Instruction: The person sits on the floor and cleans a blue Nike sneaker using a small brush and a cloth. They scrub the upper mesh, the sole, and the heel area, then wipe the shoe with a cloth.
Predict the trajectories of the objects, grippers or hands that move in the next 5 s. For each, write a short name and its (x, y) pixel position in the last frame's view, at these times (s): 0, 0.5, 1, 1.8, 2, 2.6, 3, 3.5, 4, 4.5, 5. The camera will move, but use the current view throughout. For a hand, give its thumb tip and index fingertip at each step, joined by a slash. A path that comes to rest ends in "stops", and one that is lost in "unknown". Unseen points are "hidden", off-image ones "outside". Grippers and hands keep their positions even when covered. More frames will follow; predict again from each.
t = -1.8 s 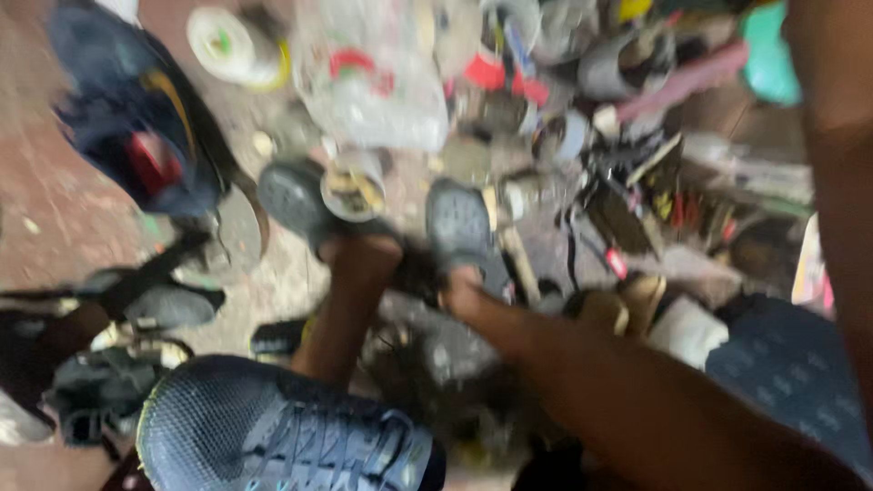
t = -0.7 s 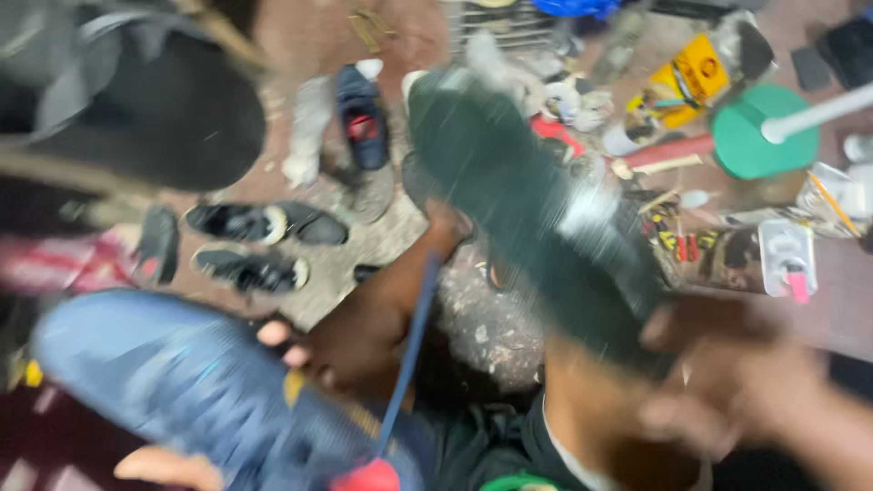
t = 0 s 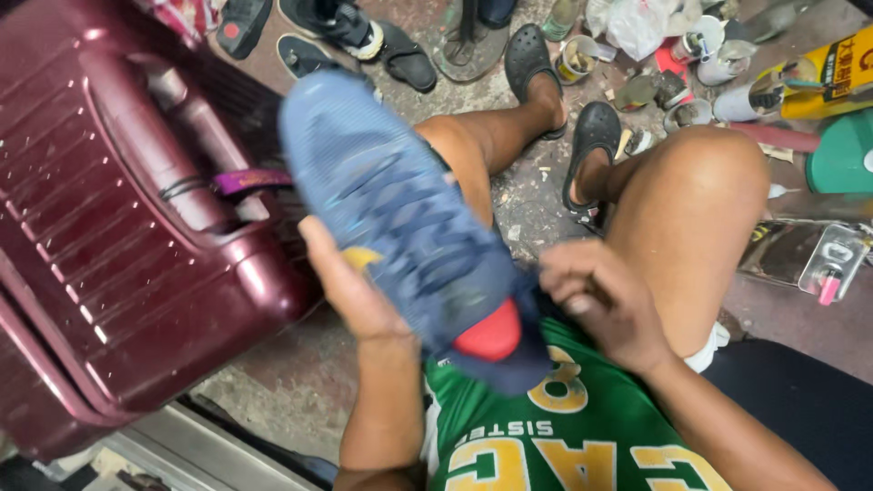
blue Nike sneaker: (409, 232) (400, 193) (438, 196) (430, 210) (426, 209) (426, 201) (444, 199) (426, 204) (440, 205) (444, 208) (569, 234)
black rubber shoe sole: (506, 231) (439, 306) (439, 306) (439, 306) (439, 306) (439, 306) (439, 306) (439, 306) (439, 306) (439, 306) (408, 246)
left hand: (302, 222)/(371, 169) (318, 212)/(367, 158) (354, 196)/(408, 156) (348, 191)/(407, 153) (345, 194)/(406, 157) (339, 198)/(400, 156) (371, 192)/(424, 158) (350, 194)/(404, 156) (359, 196)/(416, 160) (366, 216)/(415, 173) (403, 228)/(360, 196)
right hand: (563, 299)/(546, 265) (583, 251)/(581, 249) (520, 286)/(499, 267) (530, 277)/(527, 267) (521, 279)/(525, 271) (545, 266)/(555, 263) (509, 305)/(506, 286) (516, 294)/(509, 272) (534, 302)/(518, 280) (515, 329)/(510, 180) (598, 311)/(572, 247)

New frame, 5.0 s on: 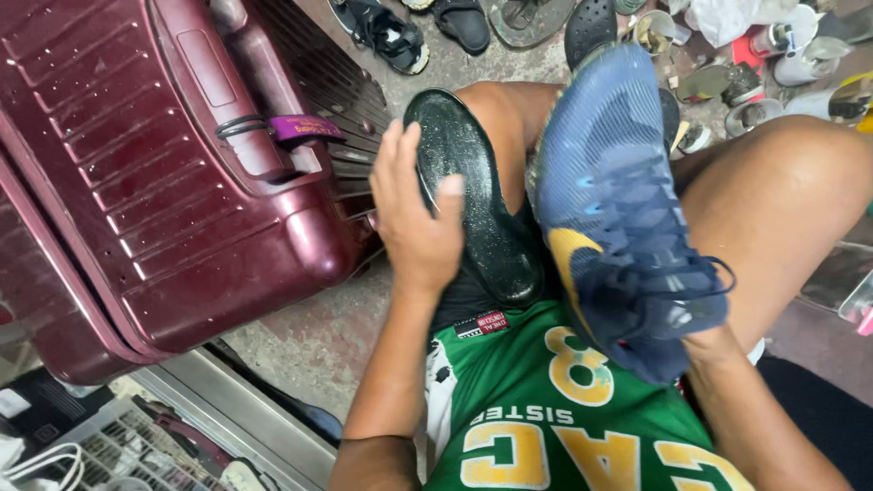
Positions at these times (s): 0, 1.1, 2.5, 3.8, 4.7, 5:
blue Nike sneaker: (628, 218) (554, 268) (568, 284) stops
black rubber shoe sole: (475, 198) (449, 177) (454, 176) (464, 165) (476, 191) (479, 190)
left hand: (456, 175)/(411, 125) (413, 170)/(464, 140) (419, 228)/(494, 115) (423, 232)/(498, 121) (446, 278)/(520, 157) (445, 277)/(524, 154)
right hand: (644, 309)/(622, 233) (625, 333)/(574, 262) (643, 351)/(589, 279) (618, 336)/(581, 276) (637, 338)/(598, 284) (637, 335)/(594, 275)

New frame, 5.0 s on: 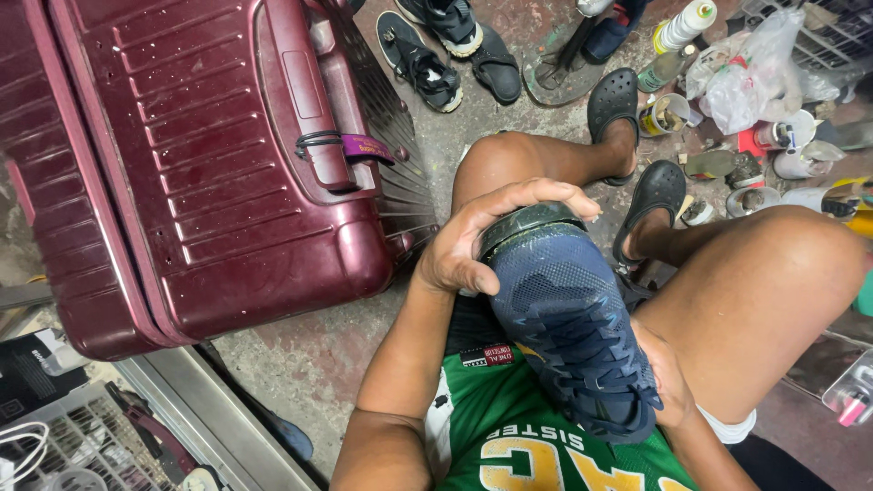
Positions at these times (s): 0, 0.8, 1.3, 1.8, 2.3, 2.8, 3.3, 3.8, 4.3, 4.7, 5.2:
blue Nike sneaker: (570, 330) (572, 327) (571, 321) (587, 317) (638, 286) (655, 281) (639, 290) (585, 320) (556, 336) (541, 290) (513, 312)
black rubber shoe sole: (525, 221) (534, 220) (531, 219) (548, 211) (546, 260) (562, 258) (566, 245) (570, 230) (585, 257) (593, 249) (560, 276)
left hand: (485, 293)/(568, 197) (491, 282)/(574, 200) (489, 276)/(574, 200) (495, 238)/(585, 188) (570, 172)/(632, 156) (585, 155)/(640, 140) (575, 177)/(636, 157) (566, 287)/(561, 209) (522, 305)/(521, 234) (537, 246)/(458, 150) (531, 274)/(435, 166)
right hand: (635, 386)/(598, 324) (631, 380)/(594, 318) (626, 382)/(594, 314) (639, 352)/(590, 295) (675, 293)/(612, 232) (690, 292)/(631, 233) (669, 312)/(619, 258) (615, 344)/(597, 295) (590, 408)/(589, 309) (554, 387)/(580, 290) (568, 342)/(581, 275)

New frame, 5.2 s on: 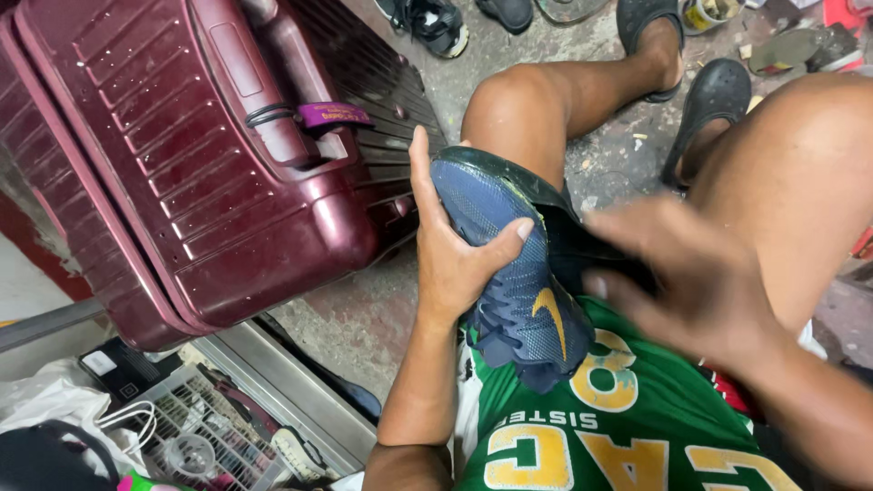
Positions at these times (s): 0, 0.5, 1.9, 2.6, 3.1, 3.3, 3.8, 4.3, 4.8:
blue Nike sneaker: (516, 270) (516, 273) (531, 269) (529, 276) (530, 271) (529, 271) (527, 272) (537, 270) (559, 264)
black rubber shoe sole: (562, 225) (560, 230) (531, 189) (517, 202) (514, 201) (510, 203) (558, 235) (546, 205) (586, 154)
left hand: (529, 228)/(413, 131) (536, 234)/(429, 131) (546, 232)/(449, 128) (532, 249)/(435, 133) (539, 251)/(427, 141) (540, 253)/(427, 143) (534, 248)/(436, 136) (561, 245)/(451, 132) (577, 215)/(513, 110)
right hand: (581, 294)/(585, 220) (532, 201)/(513, 169) (547, 227)/(526, 162) (549, 238)/(526, 184) (551, 239)/(524, 188) (550, 253)/(528, 192) (545, 218)/(529, 190) (562, 221)/(543, 183) (617, 162)/(572, 155)

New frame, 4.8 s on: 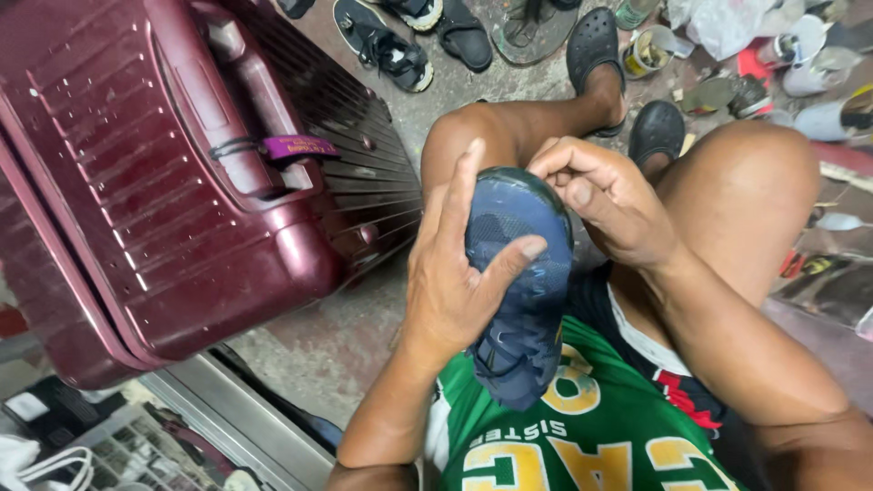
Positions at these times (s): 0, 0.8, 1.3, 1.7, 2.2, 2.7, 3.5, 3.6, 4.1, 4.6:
blue Nike sneaker: (521, 286) (532, 299) (527, 294) (529, 297) (547, 293) (551, 292) (613, 201) (597, 184) (541, 146) (612, 156)
black rubber shoe sole: (539, 185) (535, 182) (532, 179) (550, 180) (555, 176) (589, 175) (529, 233) (516, 225) (481, 217) (545, 226)
left hand: (534, 241)/(471, 148) (541, 234)/(526, 194) (531, 214)/(502, 172) (536, 213)/(509, 173) (511, 184)/(529, 164) (536, 185)/(550, 172) (530, 230)/(578, 213) (515, 217)/(565, 200) (478, 192)/(525, 163) (516, 173)/(589, 171)
right hand: (566, 192)/(529, 185) (578, 235)/(567, 197) (559, 234)/(561, 180) (594, 188)/(561, 172) (587, 236)/(568, 170) (610, 216)/(588, 168) (700, 79)/(680, 44) (717, 138)/(737, 75) (619, 309)/(631, 268) (681, 189)/(700, 166)

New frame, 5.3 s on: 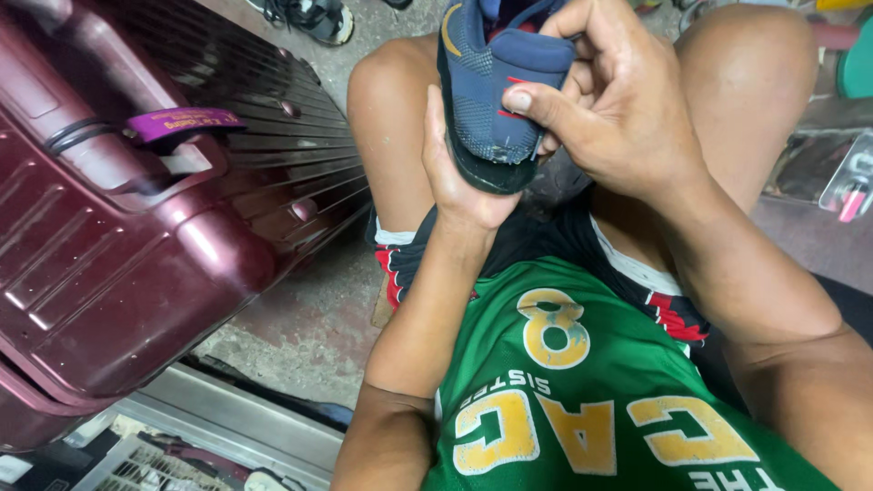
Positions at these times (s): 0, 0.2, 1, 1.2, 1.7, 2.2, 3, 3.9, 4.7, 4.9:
blue Nike sneaker: (502, 75) (504, 78) (505, 91) (501, 95) (501, 98) (504, 97) (539, 95) (541, 76) (537, 82) (516, 86)
black rubber shoe sole: (488, 172) (489, 168) (495, 165) (495, 165) (497, 164) (497, 163) (552, 177) (578, 160) (582, 146) (574, 140)
left hand: (430, 87)/(503, 65) (433, 86)/(501, 58) (447, 86)/(503, 51) (448, 84)/(500, 46) (452, 90)/(494, 54) (454, 91)/(502, 60) (573, 140)/(544, 87) (570, 110)/(533, 98) (549, 117)/(534, 107) (536, 148)/(543, 131)
right hand: (511, 90)/(546, 56) (510, 92)/(544, 65) (501, 102)/(535, 79) (502, 108)/(533, 86) (505, 107)/(531, 85) (507, 104)/(536, 81) (566, 98)/(558, 70) (549, 176)/(590, 84) (553, 179)/(596, 89) (547, 190)/(581, 97)

